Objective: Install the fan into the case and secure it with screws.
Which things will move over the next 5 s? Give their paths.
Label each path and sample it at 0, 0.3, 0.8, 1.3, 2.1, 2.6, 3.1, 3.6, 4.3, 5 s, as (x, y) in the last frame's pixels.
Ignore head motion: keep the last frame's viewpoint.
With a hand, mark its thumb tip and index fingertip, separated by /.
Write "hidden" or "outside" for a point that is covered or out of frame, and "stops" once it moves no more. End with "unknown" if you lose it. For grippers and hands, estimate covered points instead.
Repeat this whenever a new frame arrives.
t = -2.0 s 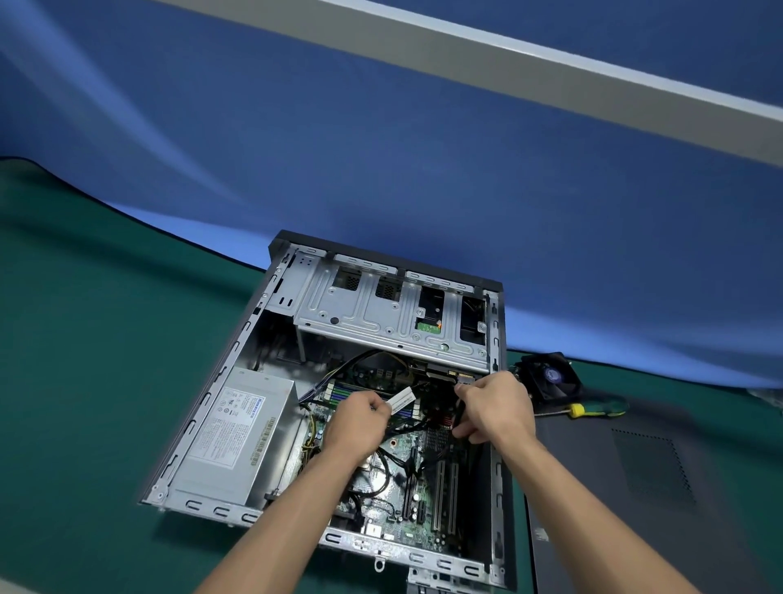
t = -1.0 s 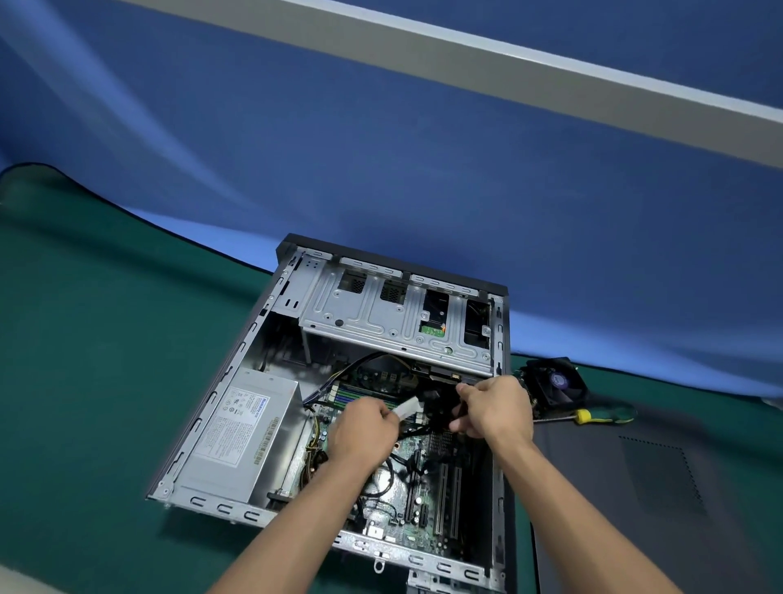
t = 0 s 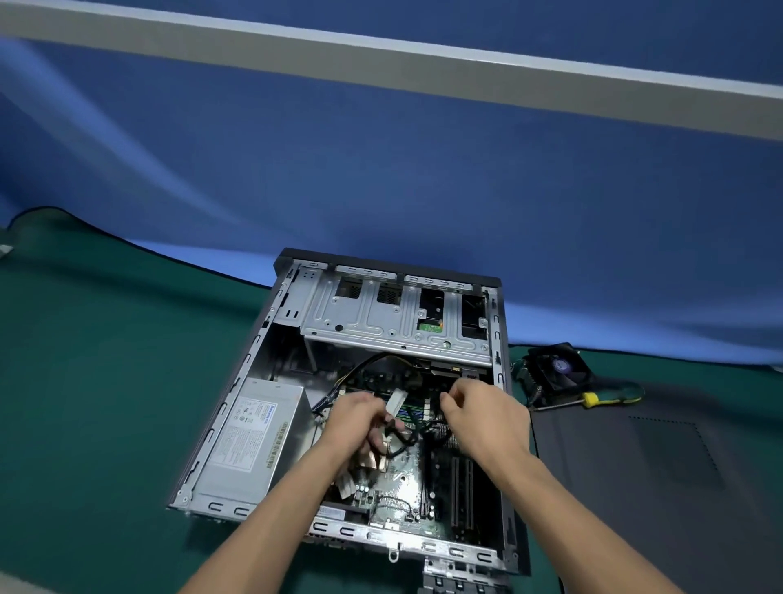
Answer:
black data cable with white tag: (395, 407) (401, 376) (411, 380) (411, 369) (418, 368) (419, 362) (409, 381) (404, 392) (370, 395) (378, 397)
left hand: (381, 413)/(384, 420) (387, 419)/(406, 393) (377, 406)/(386, 390) (373, 390)/(371, 392) (402, 401)/(404, 409) (390, 380)/(397, 386) (409, 415)/(409, 429) (399, 383)/(401, 384) (391, 374)/(391, 371) (389, 376)/(384, 386)
right hand: (446, 383)/(451, 402) (400, 369)/(407, 410) (411, 385)/(394, 378) (416, 377)/(394, 372) (387, 413)/(394, 392) (382, 395)/(395, 384) (396, 426)/(401, 402) (457, 358)/(467, 345) (490, 353)/(498, 339) (483, 349)/(494, 347)

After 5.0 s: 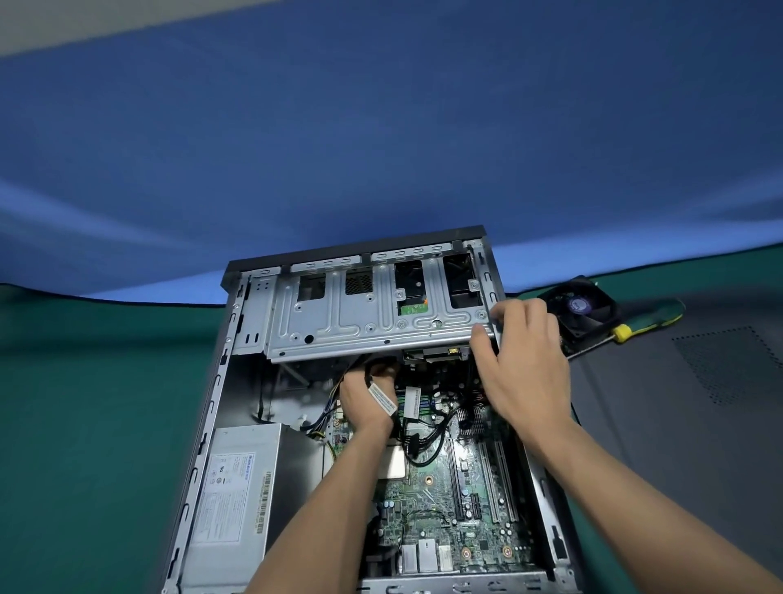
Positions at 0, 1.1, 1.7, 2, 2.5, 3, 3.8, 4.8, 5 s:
right hand: (478, 321)/(491, 313) (495, 325)/(495, 326) (493, 326)/(494, 325) (489, 324)/(494, 328) (488, 325)/(493, 328) (486, 330)/(491, 328) stops

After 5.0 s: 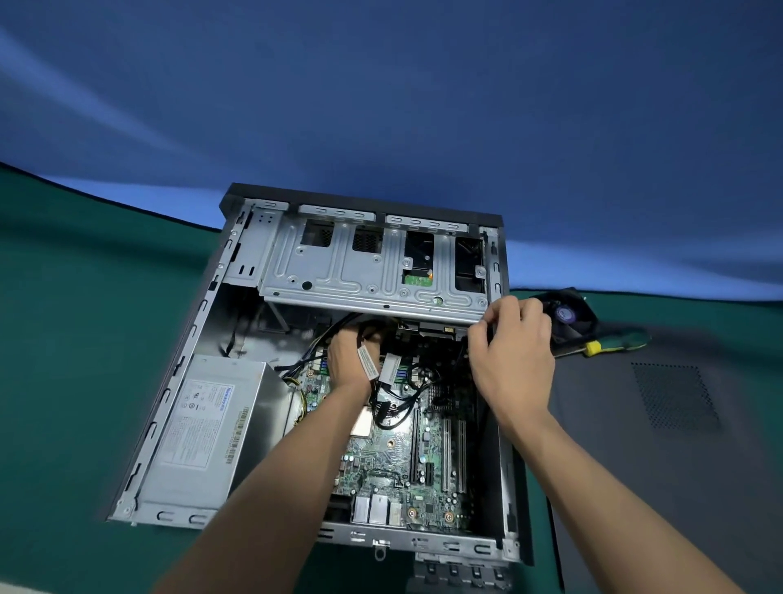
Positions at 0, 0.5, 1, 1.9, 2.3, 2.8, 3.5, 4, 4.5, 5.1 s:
black data cable with white tag: (367, 361) (375, 346) hidden hidden hidden hidden hidden hidden hidden (346, 376)
black data cable with white tag: (389, 369) (389, 369) (391, 372) (358, 348) (389, 328) (408, 330) (452, 292) (400, 297) (393, 294) (416, 296)
left hand: (373, 337)/(376, 345) (371, 349)/(371, 331) (391, 377)/(381, 397) (358, 357)/(354, 362) (390, 328)/(383, 330) (406, 332)/(409, 340) (408, 376)/(422, 366) (414, 367)/(406, 369) (413, 352)/(407, 357) (435, 356)/(418, 368)
right hand: (483, 319)/(489, 319) (484, 326)/(493, 321) (481, 343)/(488, 330) (458, 363)/(465, 357) (418, 387)/(419, 375) (443, 376)/(456, 366) (433, 362)/(440, 376) (445, 373)/(434, 363) (424, 409)/(433, 348) (440, 443)/(440, 404)

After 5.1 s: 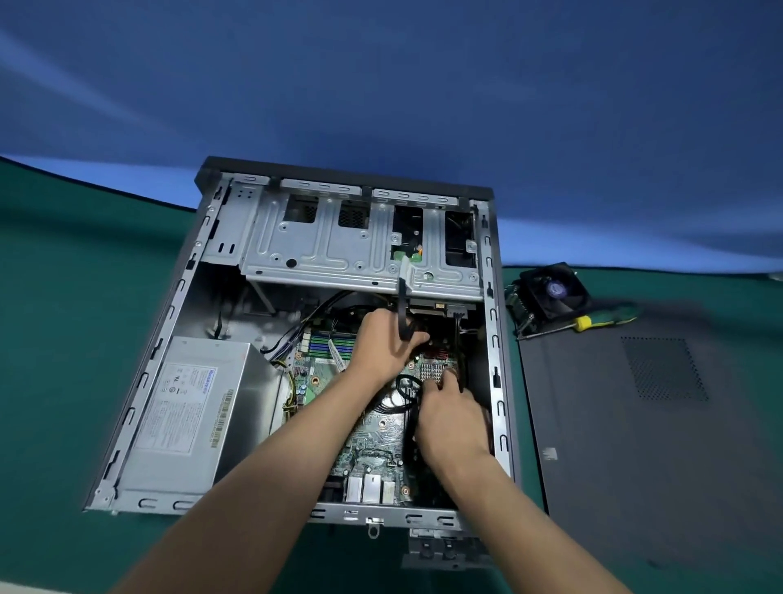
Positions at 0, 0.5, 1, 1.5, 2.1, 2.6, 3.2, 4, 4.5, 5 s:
black data cable with white tag: (405, 274) (409, 282) (436, 285) (429, 279) (444, 290) (449, 288) (447, 287) (409, 316) (429, 342) (434, 368)
left hand: (426, 334)/(409, 346) (433, 345)/(432, 352) (427, 337)/(409, 353) (431, 339)/(415, 346) (421, 347)/(417, 356) (420, 350)/(419, 360) (411, 350)/(409, 357) (422, 268)/(431, 279) (428, 303)/(462, 308) (440, 325)/(453, 339)
right hand: (432, 420)/(432, 382) (420, 411)/(430, 381) (417, 413)/(427, 380) (418, 415)/(427, 382) (418, 411)/(425, 383) (421, 409)/(427, 381) (424, 370)/(406, 368) (423, 347)/(412, 365) (470, 313)/(447, 308) (495, 318)/(473, 311)

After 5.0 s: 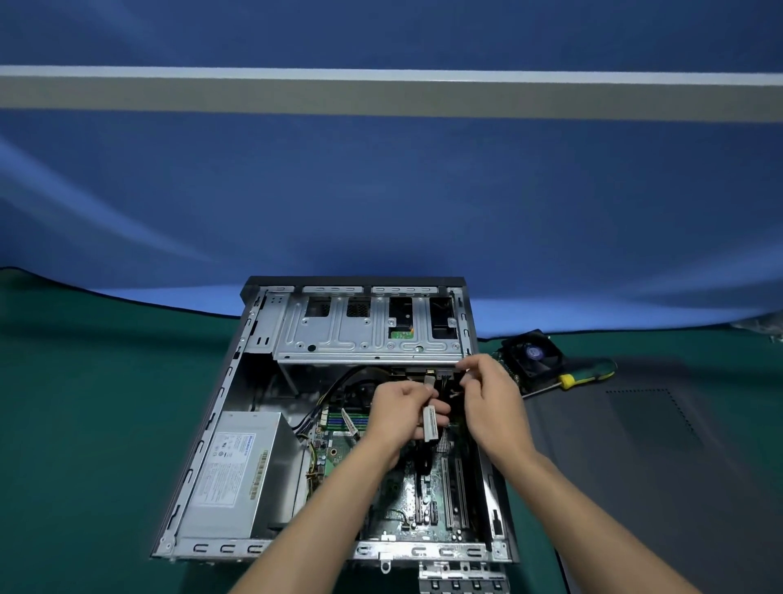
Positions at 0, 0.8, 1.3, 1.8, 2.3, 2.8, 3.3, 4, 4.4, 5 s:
black CPU fan with heatsink: (531, 356) (531, 356) (531, 356) (531, 356) (531, 356) (528, 357) (522, 357) (452, 365) (396, 442) (368, 450)
left hand: (429, 385)/(440, 395) (429, 380)/(441, 392) (430, 382)/(442, 389) (429, 379)/(441, 388) (434, 363)/(430, 381) (472, 336)/(450, 355) (476, 337)/(451, 360) (363, 438)/(367, 456) (358, 402)/(374, 411) (356, 374)/(369, 384)
right hand: (471, 374)/(453, 370) (470, 382)/(465, 350) (470, 382)/(465, 349) (470, 382)/(466, 349) (468, 371)/(462, 352) (547, 370)/(531, 331) (533, 361)/(518, 322) (452, 386)/(443, 311) (379, 470)/(382, 388) (346, 463)/(362, 391)

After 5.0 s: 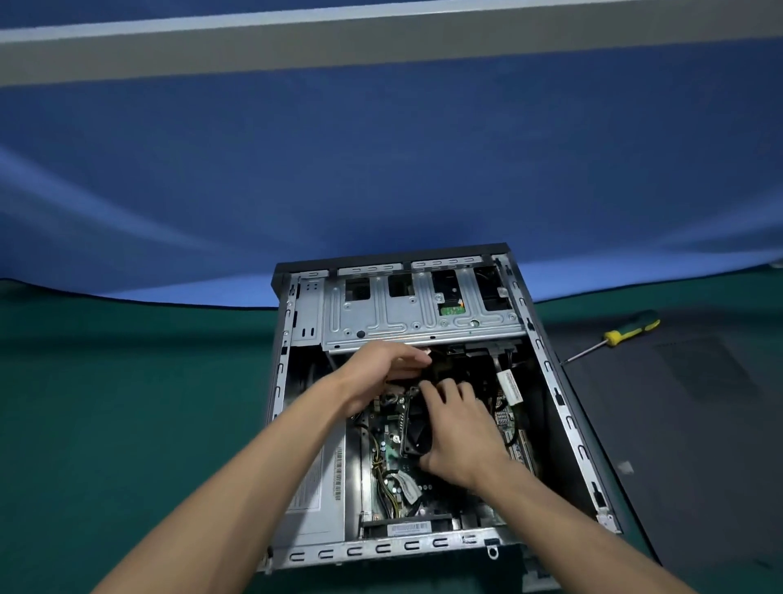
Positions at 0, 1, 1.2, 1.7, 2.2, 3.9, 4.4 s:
black CPU fan with heatsink: (428, 431) (423, 448) stops
left hand: (417, 357)/(433, 366) (367, 399)/(376, 405) (368, 391)/(386, 390) (379, 384)/(393, 368) (387, 374)/(384, 372) (360, 416)/(361, 416) (361, 421)/(363, 420)
right hand: (416, 448)/(420, 373) (414, 472)/(401, 390) (406, 476)/(403, 394) (387, 423)/(383, 390) (394, 397)/(386, 387) (431, 398)/(423, 404) (432, 398)/(422, 403)

